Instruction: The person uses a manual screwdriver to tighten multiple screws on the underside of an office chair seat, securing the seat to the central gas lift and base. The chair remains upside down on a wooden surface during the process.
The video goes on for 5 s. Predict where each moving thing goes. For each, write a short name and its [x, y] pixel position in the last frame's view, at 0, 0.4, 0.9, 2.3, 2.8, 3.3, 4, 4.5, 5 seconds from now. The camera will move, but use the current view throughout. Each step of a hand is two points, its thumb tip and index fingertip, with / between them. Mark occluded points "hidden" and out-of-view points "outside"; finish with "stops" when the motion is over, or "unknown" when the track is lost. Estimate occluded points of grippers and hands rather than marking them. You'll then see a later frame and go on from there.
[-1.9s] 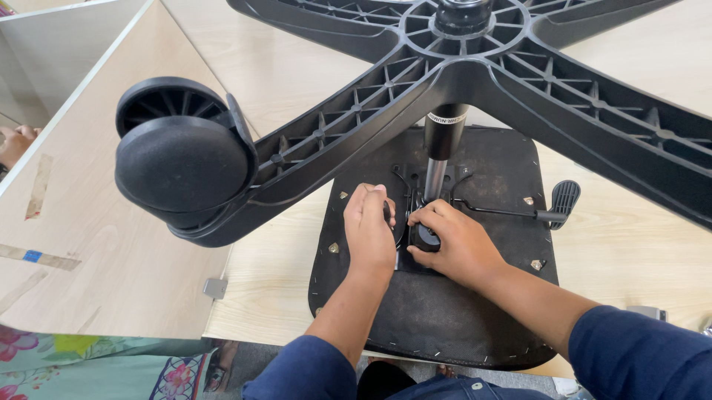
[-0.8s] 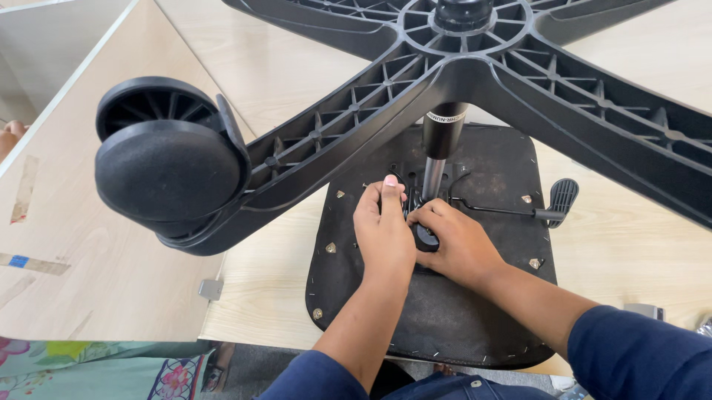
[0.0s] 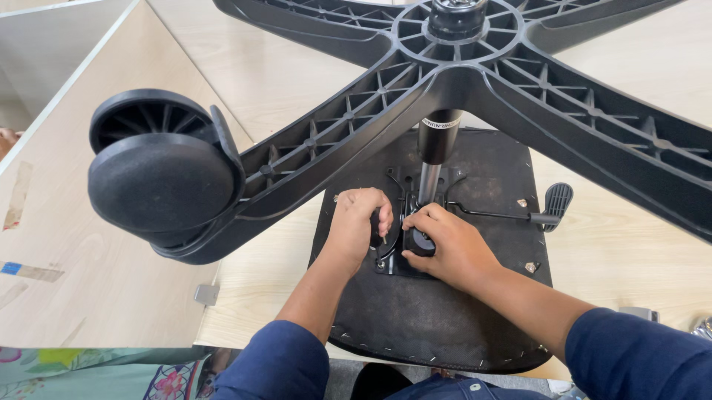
black-handled screwdriver: [375, 231] [367, 222] [367, 231] [370, 227] [375, 216] [380, 213] [387, 220] [370, 221] [354, 223]
left hand: [381, 195]/[383, 220] [357, 181]/[368, 197] [361, 190]/[363, 215] [370, 189]/[373, 210] [368, 180]/[376, 198] [372, 188]/[385, 207] [388, 183]/[388, 192] [386, 197]/[401, 213] [351, 190]/[354, 209]

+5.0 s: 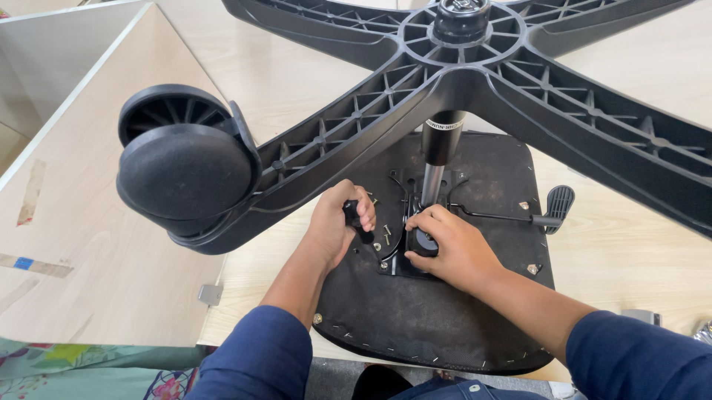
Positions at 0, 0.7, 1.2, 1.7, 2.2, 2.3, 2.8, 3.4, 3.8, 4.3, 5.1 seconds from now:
black-handled screwdriver: [358, 223] [374, 211] [360, 223] [366, 223] [361, 223] [366, 223] [359, 223] [355, 216] [379, 224] [363, 223] [371, 216]
left hand: [356, 191]/[358, 209] [356, 188]/[379, 205] [352, 188]/[362, 209] [350, 180]/[366, 198] [354, 184]/[362, 205] [367, 189]/[369, 212] [335, 172]/[346, 190] [350, 180]/[353, 196] [373, 179]/[371, 209] [362, 188]/[366, 215] [365, 166]/[366, 192]
right hand: [409, 258]/[409, 228] [410, 260]/[410, 229] [409, 256]/[409, 226] [408, 252]/[410, 225] [406, 246]/[408, 221] [406, 246]/[409, 221] [407, 241]/[409, 219] [406, 241]/[409, 216] [408, 241]/[410, 216] [408, 245]/[407, 215] [415, 260]/[404, 227]

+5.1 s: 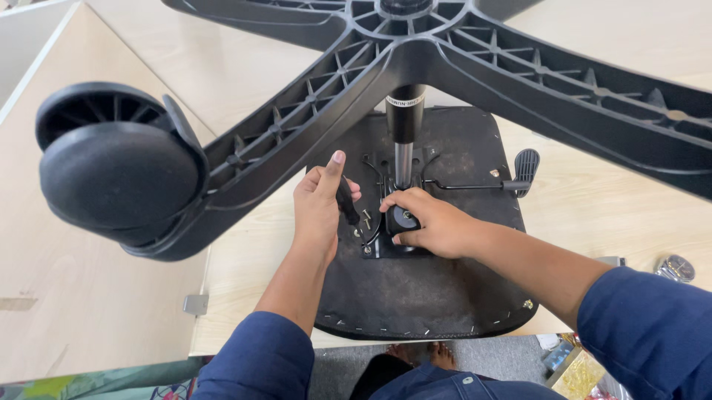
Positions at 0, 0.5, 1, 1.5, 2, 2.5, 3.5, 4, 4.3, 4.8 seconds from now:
black-handled screwdriver: [348, 206] [346, 209] [348, 220] [341, 226] [337, 214] [344, 216] [344, 205] [346, 202] [351, 214] [342, 210]
left hand: [337, 156]/[341, 182] [338, 173]/[352, 182] [363, 185]/[355, 209] [335, 189]/[342, 207] [325, 174]/[337, 191] [335, 176]/[344, 195] [331, 165]/[345, 186] [334, 168]/[347, 186] [347, 178]/[358, 193] [333, 180]/[340, 187]
right hand: [397, 244]/[383, 212] [390, 244]/[385, 217] [382, 242]/[386, 218] [388, 240]/[388, 215] [386, 233]/[384, 208] [381, 227]/[382, 202] stops

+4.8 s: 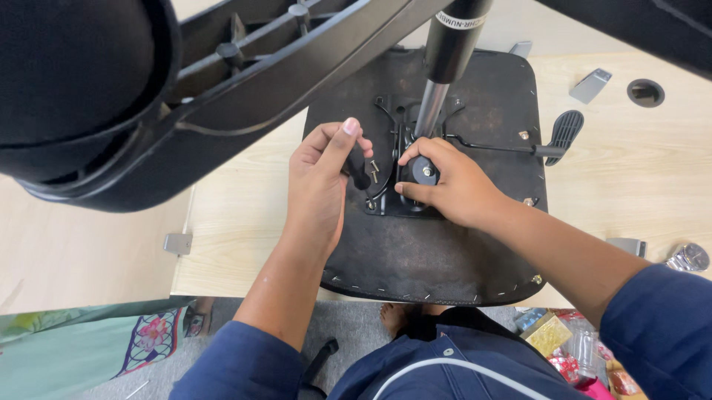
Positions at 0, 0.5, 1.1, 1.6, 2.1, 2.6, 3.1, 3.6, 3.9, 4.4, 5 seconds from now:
left hand: [350, 127]/[357, 137] [334, 118]/[334, 136] [359, 118]/[355, 140] [347, 111]/[364, 147] [356, 130]/[361, 158] [343, 103]/[362, 144] [358, 113]/[361, 139] [355, 124]/[366, 147] [357, 128]/[373, 157] [362, 121]/[362, 136] [335, 123]/[360, 152]

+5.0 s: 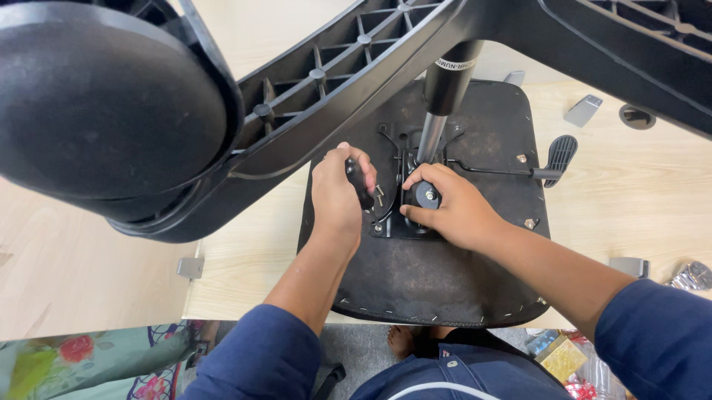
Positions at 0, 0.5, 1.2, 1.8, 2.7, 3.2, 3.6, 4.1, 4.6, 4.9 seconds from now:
black-handled screwdriver: [360, 187] [369, 196] [360, 179] [362, 188] [361, 190] [365, 184] [370, 163] [384, 196] [380, 198] [378, 199]
left hand: [341, 147]/[364, 173] [369, 164]/[381, 186] [338, 134]/[364, 154] [356, 149]/[367, 170] [368, 148]/[366, 176] [363, 134]/[367, 159] [355, 128]/[376, 152] [391, 167]/[393, 190] [364, 161]/[383, 166] [374, 174]/[387, 195]

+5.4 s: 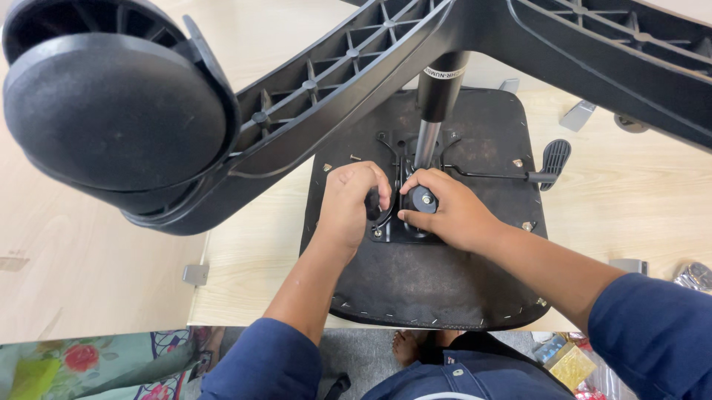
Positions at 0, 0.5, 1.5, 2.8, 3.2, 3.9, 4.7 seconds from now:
black-handled screwdriver: [373, 203] [369, 183] [388, 196] [370, 195] [370, 189] [362, 204] [376, 210]
left hand: [374, 175]/[385, 196] [349, 154]/[375, 169] [385, 154]/[390, 180] [363, 159]/[371, 172] [357, 165]/[378, 182] [358, 169]/[366, 192] [381, 173]/[380, 202]

